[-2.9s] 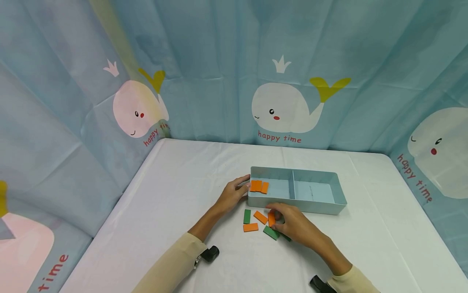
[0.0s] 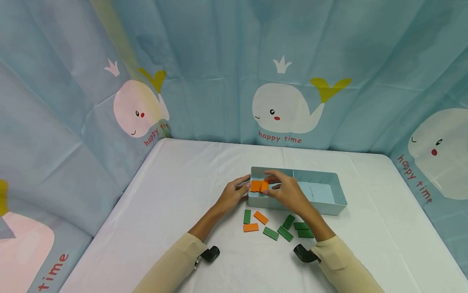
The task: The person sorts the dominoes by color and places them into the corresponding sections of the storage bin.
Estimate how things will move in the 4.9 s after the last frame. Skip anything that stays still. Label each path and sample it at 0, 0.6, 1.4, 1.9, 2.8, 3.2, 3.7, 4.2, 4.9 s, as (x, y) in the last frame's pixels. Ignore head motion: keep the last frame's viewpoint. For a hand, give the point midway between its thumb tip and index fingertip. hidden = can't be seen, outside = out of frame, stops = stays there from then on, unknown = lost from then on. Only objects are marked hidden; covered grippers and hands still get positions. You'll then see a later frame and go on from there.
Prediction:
orange domino: (264, 187) (260, 189) (253, 193) stops
right hand: (260, 182) (254, 186) (249, 188) (251, 187) (259, 185) (260, 190) (256, 206) (255, 217) (255, 221)

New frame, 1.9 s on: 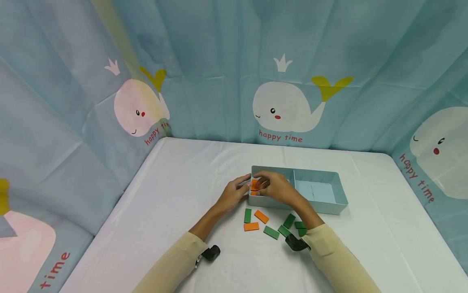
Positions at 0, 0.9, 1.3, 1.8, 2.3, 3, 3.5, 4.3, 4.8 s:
right hand: (251, 186) (260, 184) (261, 189) (257, 205) (256, 216) (256, 220) (253, 219) (250, 221) (250, 222)

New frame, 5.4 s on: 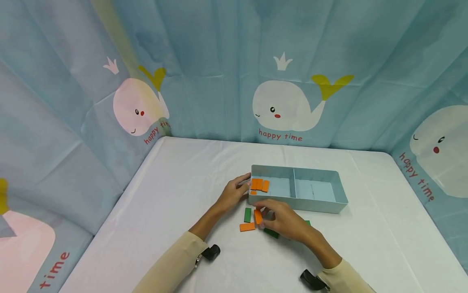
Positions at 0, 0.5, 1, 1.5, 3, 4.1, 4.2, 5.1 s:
orange domino: (258, 216) (259, 208) (262, 197) (267, 187) (263, 187) (260, 192) stops
right hand: (252, 217) (254, 208) (257, 197) (263, 186) (259, 184) (256, 186) stops

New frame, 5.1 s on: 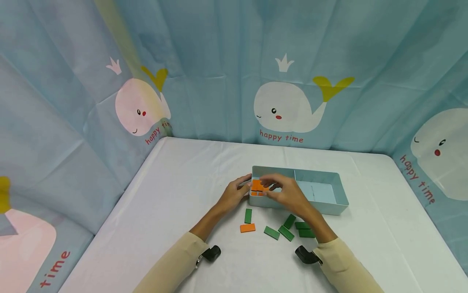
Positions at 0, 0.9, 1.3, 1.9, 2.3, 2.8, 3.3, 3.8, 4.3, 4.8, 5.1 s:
orange domino: (248, 228) (248, 228) (248, 228) (248, 228) (246, 234) (246, 234) (246, 234) (247, 233) (255, 225) (266, 214) (268, 209)
right hand: (257, 187) (251, 210) (247, 220) (243, 226) (242, 231) (238, 236) (238, 236) (239, 235) (248, 226) (259, 215) (263, 209)

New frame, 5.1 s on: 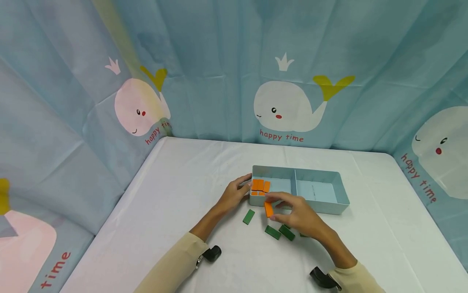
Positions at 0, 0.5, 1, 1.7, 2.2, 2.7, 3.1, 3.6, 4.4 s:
orange domino: (268, 209) (274, 195) (274, 188) (274, 187) (271, 189) (271, 193) stops
right hand: (263, 209) (269, 194) (269, 187) (268, 185) (267, 187) (266, 188) (266, 187) (268, 187) (284, 199)

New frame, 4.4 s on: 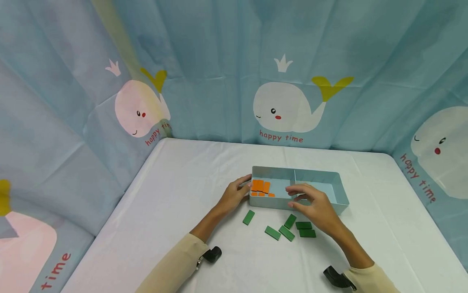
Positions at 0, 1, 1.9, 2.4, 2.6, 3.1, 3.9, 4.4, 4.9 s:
green domino: (303, 225) (303, 225) (305, 230) (305, 233) (305, 233) (305, 230) (311, 201) (310, 190) (307, 187)
right hand: (283, 199) (294, 222) (303, 228) (304, 235) (303, 235) (302, 230) (309, 202) (310, 190) (306, 187)

